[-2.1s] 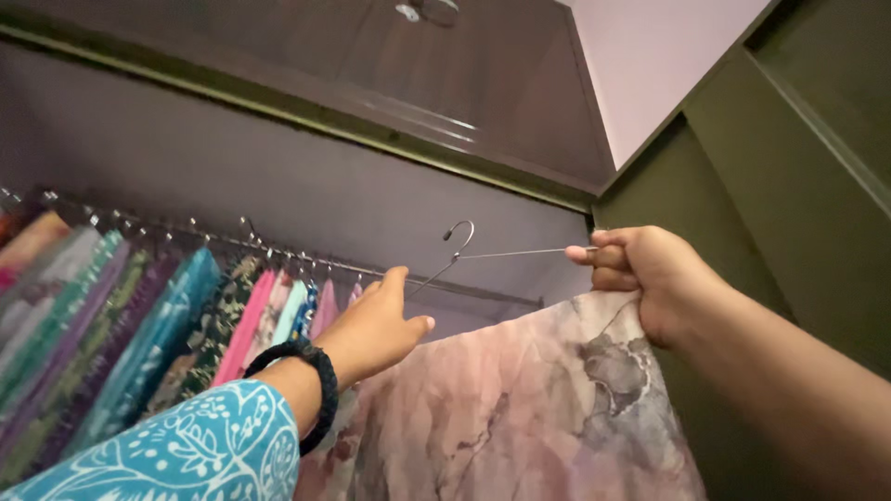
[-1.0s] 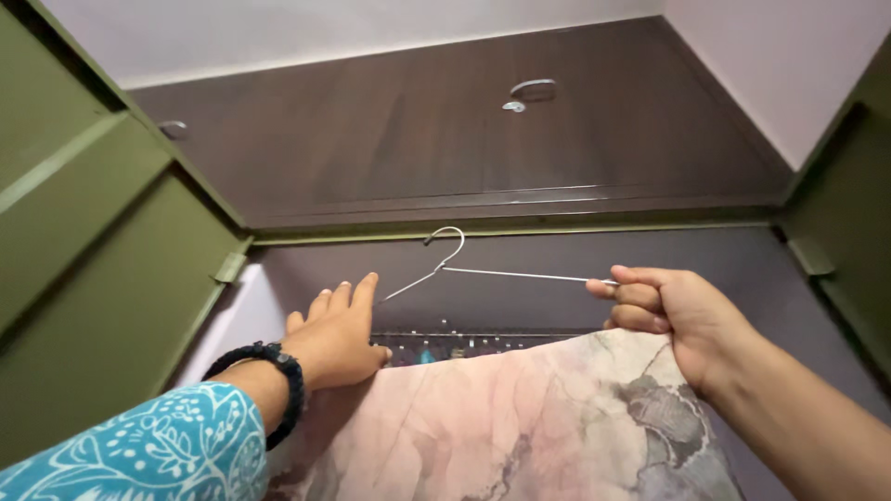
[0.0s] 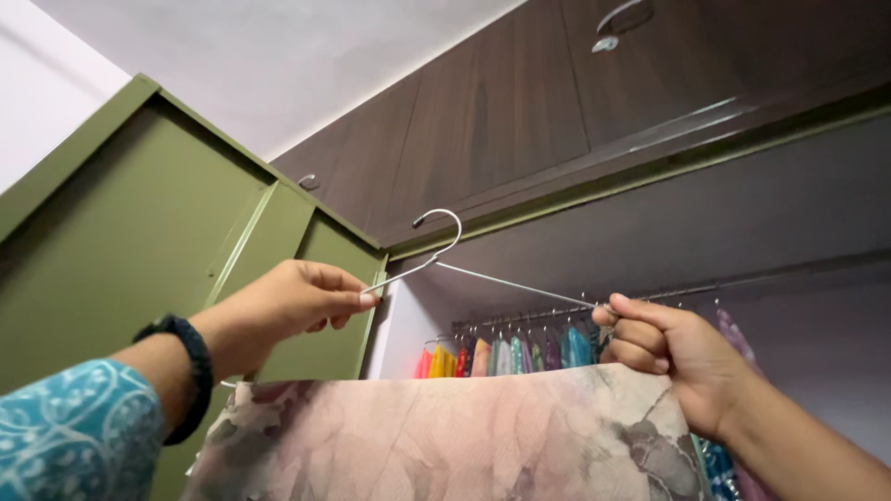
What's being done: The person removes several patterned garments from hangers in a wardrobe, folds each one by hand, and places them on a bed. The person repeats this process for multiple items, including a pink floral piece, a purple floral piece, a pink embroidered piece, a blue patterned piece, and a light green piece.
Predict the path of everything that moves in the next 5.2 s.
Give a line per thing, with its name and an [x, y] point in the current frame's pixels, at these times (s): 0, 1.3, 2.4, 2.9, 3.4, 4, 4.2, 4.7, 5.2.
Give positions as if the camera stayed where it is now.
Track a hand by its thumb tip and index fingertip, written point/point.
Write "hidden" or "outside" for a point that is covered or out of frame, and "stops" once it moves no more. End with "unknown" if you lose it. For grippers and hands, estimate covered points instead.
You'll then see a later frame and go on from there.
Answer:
pink and grey floral saree: [445, 445] outside outside outside outside outside outside outside hidden
wire hanger with black tip: [434, 299] [342, 451] [104, 481] outside outside outside outside outside outside
left hand: [370, 304]/[368, 316] [199, 472]/[201, 459] unknown
right hand: [617, 299]/[605, 317] [385, 439]/[378, 458] [187, 455]/[172, 473] outside outside outside outside outside outside

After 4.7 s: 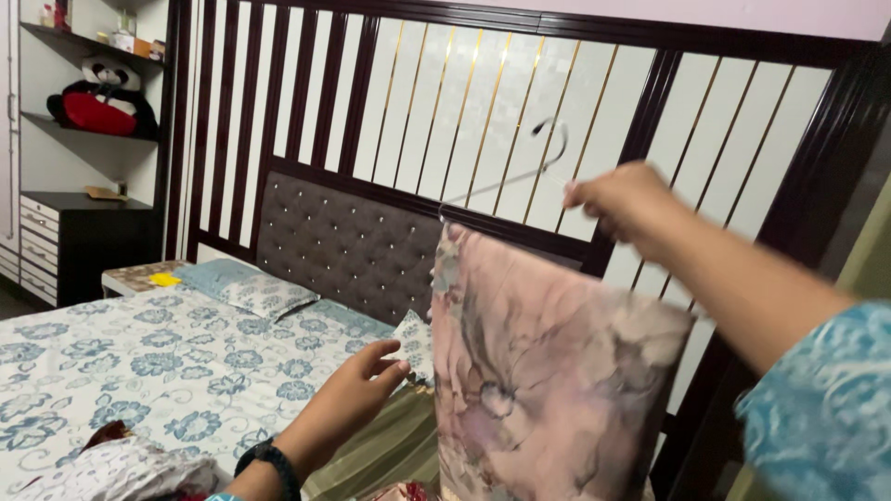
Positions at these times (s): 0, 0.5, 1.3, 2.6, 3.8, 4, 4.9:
pink and grey floral saree: [543, 383] outside outside outside outside outside outside
wire hanger with black tip: [540, 202] [426, 343] outside outside hidden hidden hidden
left hand: [402, 365]/[399, 348] [317, 429]/[328, 410] outside outside outside outside outside
right hand: [566, 191]/[571, 206] [452, 341]/[450, 360] outside outside outside outside outside/[390, 480]

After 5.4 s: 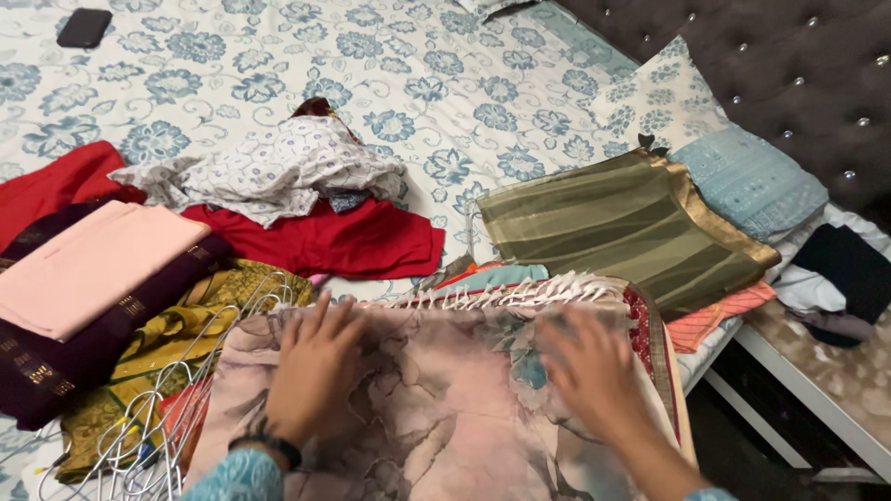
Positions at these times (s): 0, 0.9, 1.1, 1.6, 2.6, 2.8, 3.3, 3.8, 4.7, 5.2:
pink and grey floral saree: [445, 411] outside outside outside outside outside outside outside hidden hidden
left hand: [351, 353]/[364, 315] [316, 390]/[324, 331] [302, 378]/[315, 311] [230, 378]/[253, 297] unknown
right hand: [548, 359]/[545, 321] [521, 394]/[511, 358] [500, 386]/[489, 345] [501, 405]/[486, 356] unknown

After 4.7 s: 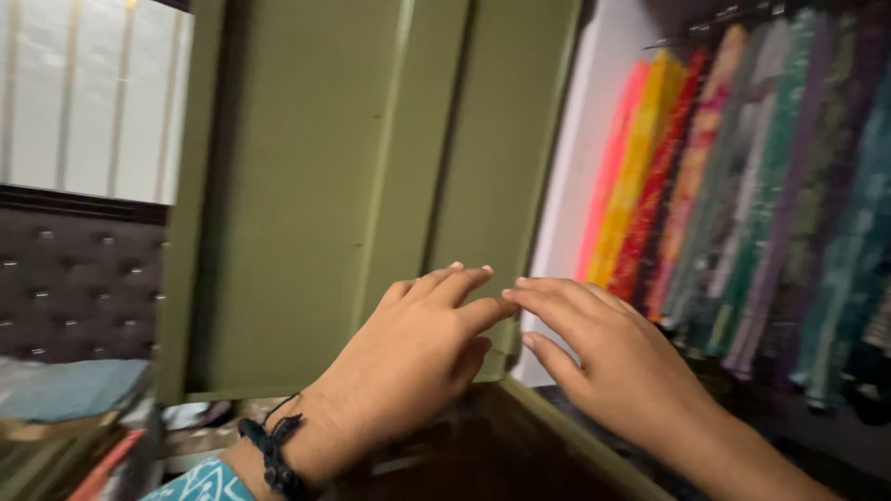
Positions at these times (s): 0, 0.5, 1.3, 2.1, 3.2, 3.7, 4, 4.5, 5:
left hand: [470, 351]/[504, 302] [637, 332]/[672, 297] [854, 257]/outside outside outside outside outside outside outside
right hand: [530, 338]/[516, 294] [733, 359]/[707, 304] outside unknown

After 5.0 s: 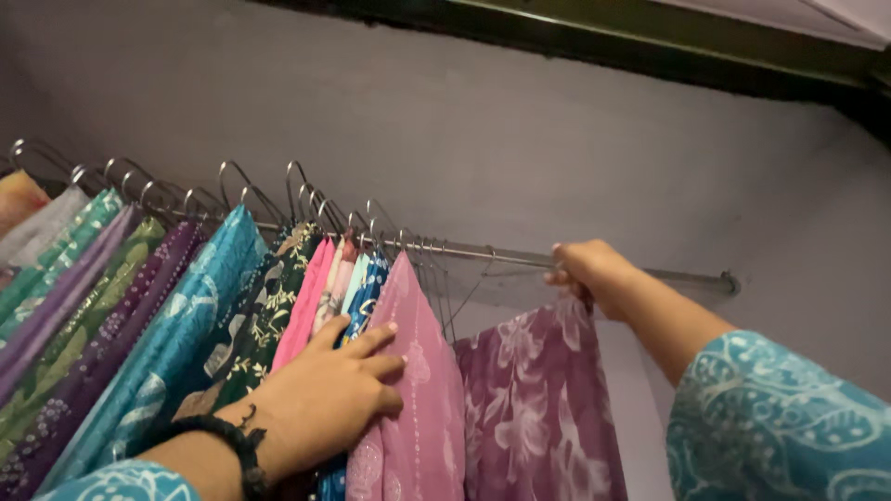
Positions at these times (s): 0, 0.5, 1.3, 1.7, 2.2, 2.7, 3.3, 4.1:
purple saree with white lilies: [540, 411] [540, 359] [572, 327] [584, 329] [648, 355] [719, 450] [763, 500] [224, 483]
wire hanger with blue tip: [498, 285] [501, 268] [534, 237] [542, 233] [577, 236] [622, 310] [648, 288] hidden
left hand: [370, 416]/[398, 410] [385, 418]/[396, 412] [356, 399]/[376, 392] [331, 401]/[353, 396] [318, 450]/[345, 432] outside [388, 431]/[382, 460] outside
right hand: [559, 252]/[555, 268] [549, 255]/[546, 265] [598, 205]/[584, 210] [608, 193]/[598, 200] [686, 184]/[662, 200] [753, 231]/[725, 253] [837, 203]/[792, 229] [573, 240]/[533, 250]

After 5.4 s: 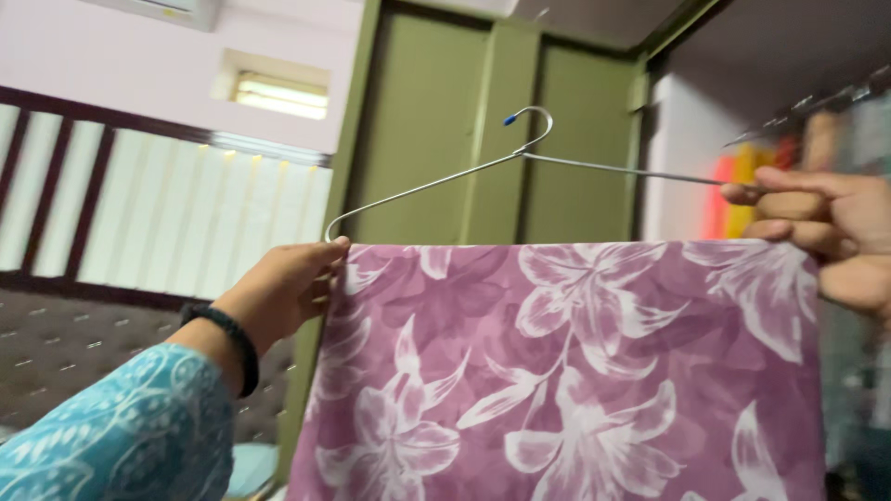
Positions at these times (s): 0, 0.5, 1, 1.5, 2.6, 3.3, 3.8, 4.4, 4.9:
purple saree with white lilies: [557, 376] [452, 412] [388, 413] [271, 415] [243, 389] [272, 397] [209, 457] outside outside
wire hanger with blue tip: [526, 181] [427, 226] [362, 243] [244, 264] [238, 269] [258, 297] [194, 370] outside outside
left hand: [346, 242]/[347, 256] [225, 272]/[225, 271] [142, 294]/[133, 285] [4, 330]/outside [148, 317]/[138, 318] [174, 325]/[163, 331] [105, 389]/[100, 399] outside outside
right hand: [771, 159]/[733, 185] [609, 240]/[590, 261] [522, 257]/[506, 277] [408, 273]/[397, 291] [313, 271]/[310, 281] [302, 299]/[303, 309] [252, 384]/[253, 392] outside outside

